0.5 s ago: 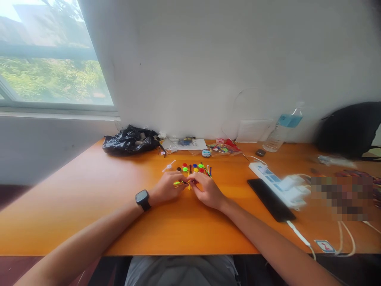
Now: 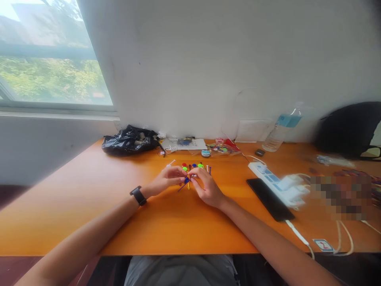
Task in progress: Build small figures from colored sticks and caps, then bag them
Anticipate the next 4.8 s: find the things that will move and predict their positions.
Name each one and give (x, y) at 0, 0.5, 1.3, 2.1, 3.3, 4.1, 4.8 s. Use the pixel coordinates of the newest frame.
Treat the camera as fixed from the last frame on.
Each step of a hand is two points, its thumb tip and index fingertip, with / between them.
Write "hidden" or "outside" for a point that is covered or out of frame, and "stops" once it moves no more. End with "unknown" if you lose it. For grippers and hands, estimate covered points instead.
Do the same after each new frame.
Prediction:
green stick: (177, 183) (177, 183) (177, 183) (177, 183) (177, 183) (175, 183) (174, 192)
blue cap: (186, 180) (179, 172) (176, 171) (176, 171) hidden hidden hidden
red-orange stick: (183, 185) (197, 183) (193, 187) (191, 189) (191, 191) hidden hidden
left hand: (187, 179)/(187, 179) (179, 169)/(178, 167) (163, 158)/(160, 163) (174, 174)/(174, 175) (173, 168)/(170, 163) (171, 168)/(167, 171) (179, 177)/(183, 177)
right hand: (193, 179)/(188, 176) (195, 178)/(203, 201) (192, 180)/(197, 198) (188, 182)/(194, 200) (185, 187)/(191, 202) (186, 191)/(182, 185) (185, 196)/(185, 196)

